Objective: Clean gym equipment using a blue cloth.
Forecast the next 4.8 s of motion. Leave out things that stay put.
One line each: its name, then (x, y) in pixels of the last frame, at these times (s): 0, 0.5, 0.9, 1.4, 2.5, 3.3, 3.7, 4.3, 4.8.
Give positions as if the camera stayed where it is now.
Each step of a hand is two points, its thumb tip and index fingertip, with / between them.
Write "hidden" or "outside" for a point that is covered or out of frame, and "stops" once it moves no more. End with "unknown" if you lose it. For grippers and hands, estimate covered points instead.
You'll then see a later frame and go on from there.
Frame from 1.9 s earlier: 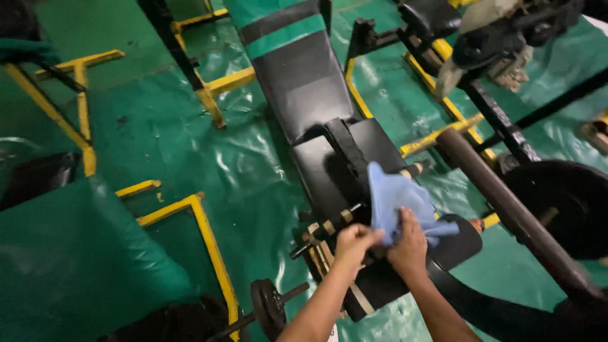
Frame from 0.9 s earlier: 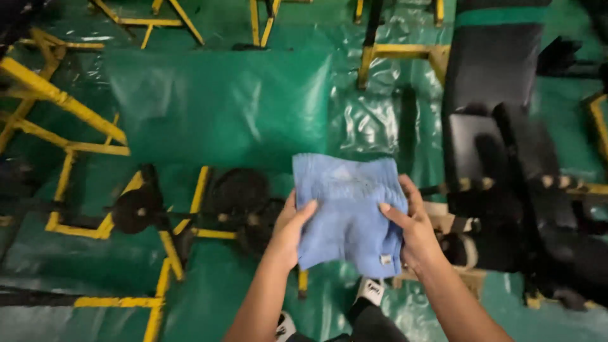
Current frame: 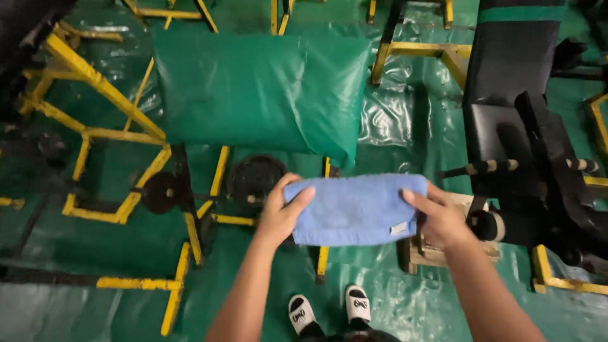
blue cloth: (355, 209) (403, 224) (393, 255) (251, 272) (263, 204) (292, 210) (301, 207) (278, 201) (333, 213)
left hand: (315, 193)/(307, 186) (392, 229)/(401, 228) (313, 279)/(308, 271) (237, 259)/(244, 259) (220, 172)/(222, 163) (265, 216)/(271, 204) (267, 209)/(269, 197) (266, 209)/(264, 202) (271, 208)/(264, 199)
right hand: (403, 200)/(393, 179) (402, 231)/(412, 207) (395, 240)/(399, 239) (262, 267)/(271, 265) (259, 192)/(282, 184) (282, 215)/(281, 204) (285, 208)/(287, 187) (268, 207)/(272, 195) (326, 218)/(330, 216)

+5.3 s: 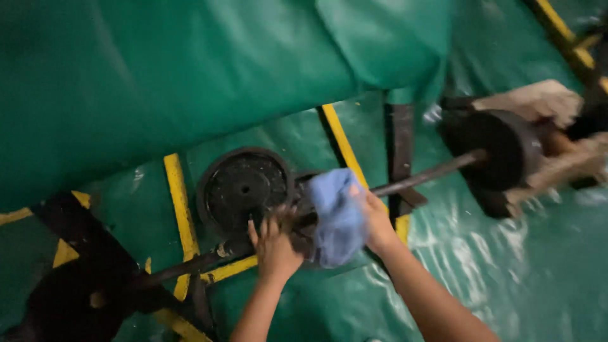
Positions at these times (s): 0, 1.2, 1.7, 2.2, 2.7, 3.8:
blue cloth: (336, 217) (521, 121) (565, 86) (529, 152) (416, 169) (371, 205)
left hand: (303, 239)/(293, 205) (538, 177)/(505, 148) (549, 133)/(520, 82) (514, 199)/(515, 165) (386, 207)/(371, 193) (294, 274)/(276, 239)
right hand: (354, 191)/(341, 195) (539, 153)/(521, 122) (552, 132)/(552, 94) (556, 204)/(533, 176) (442, 186)/(430, 160) (367, 223)/(365, 196)

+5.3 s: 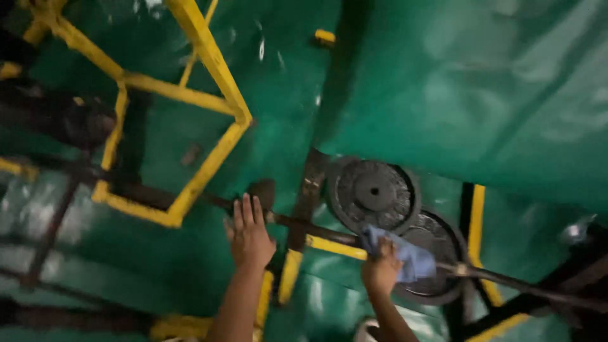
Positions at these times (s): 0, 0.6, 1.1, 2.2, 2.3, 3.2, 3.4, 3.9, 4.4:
blue cloth: (401, 255) (266, 192) (294, 247) (256, 195) (265, 206) (304, 294) (307, 314) (311, 292) (255, 201)
left hand: (272, 236)/(256, 196) (237, 232)/(248, 210) (247, 239)/(247, 199) (253, 232)/(253, 211) (257, 229)/(253, 219) (238, 271)/(237, 259) (240, 255)/(235, 239) (264, 221)/(254, 199) (257, 234)/(258, 214)
right hand: (371, 254)/(382, 237) (259, 216)/(270, 193) (301, 268)/(307, 258) (269, 217)/(263, 198) (269, 240)/(272, 218) (309, 312)/(320, 294) (315, 323)/(320, 317) (315, 302)/(330, 292) (253, 221)/(256, 204)

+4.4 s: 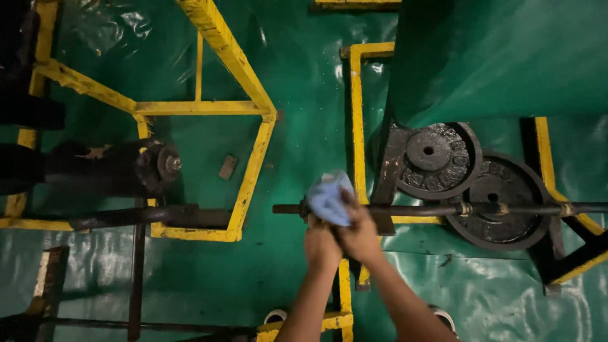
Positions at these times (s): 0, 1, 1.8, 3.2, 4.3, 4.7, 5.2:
blue cloth: (331, 199) (399, 206) (437, 320) outside outside outside outside
left hand: (335, 229)/(331, 209) (347, 234)/(336, 204) (430, 323)/(417, 284) outside outside outside outside
right hand: (336, 219)/(334, 202) (406, 230)/(408, 203) (472, 312)/(448, 307) outside outside outside outside

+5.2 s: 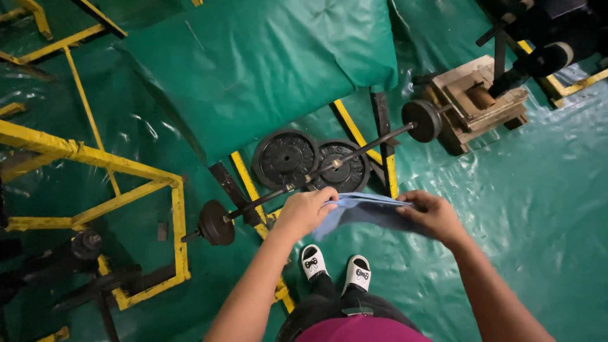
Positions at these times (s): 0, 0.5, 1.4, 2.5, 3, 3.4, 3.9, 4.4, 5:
blue cloth: (363, 209) (364, 208) (359, 186) (329, 201) (331, 196) (338, 187) (414, 175) (482, 92) (447, 111)
left hand: (336, 205)/(333, 197) (320, 199)/(319, 189) (341, 192)/(344, 190) (307, 206)/(293, 204) (290, 210)/(289, 202) (289, 189)/(288, 182) (370, 159)/(362, 152) (480, 104)/(484, 102) (456, 106)/(445, 115)
right hand: (402, 210)/(401, 201) (402, 193)/(395, 192) (361, 228)/(372, 197) (369, 207)/(375, 198) (381, 198)/(381, 188) (390, 193)/(393, 188) (470, 150)/(473, 134) (490, 110)/(495, 85) (488, 109)/(483, 89)

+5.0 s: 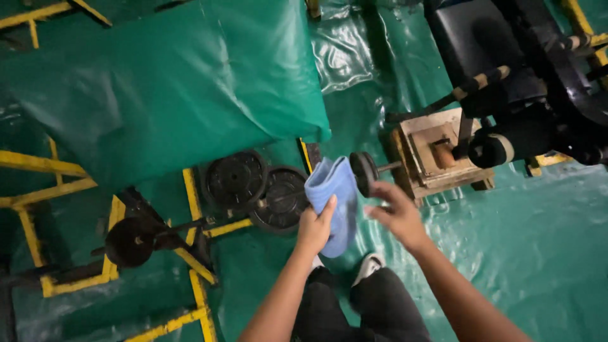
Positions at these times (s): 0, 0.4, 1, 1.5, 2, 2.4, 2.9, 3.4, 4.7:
blue cloth: (333, 199) (400, 175) (379, 175) (338, 123) (291, 111) (265, 114) outside outside outside
left hand: (337, 199)/(335, 200) (401, 178)/(388, 165) (362, 170)/(350, 166) (301, 131)/(302, 132) (254, 118)/(255, 113) (227, 131)/(228, 129) (208, 26)/(207, 47) (212, 11)/(188, 22) (253, 40)/(247, 56)
right hand: (367, 212)/(373, 185) (408, 186)/(398, 157) (389, 182)/(376, 163) (346, 124)/(332, 109) (298, 109)/(296, 104) (261, 104)/(252, 91) outside outside/(213, 5) outside

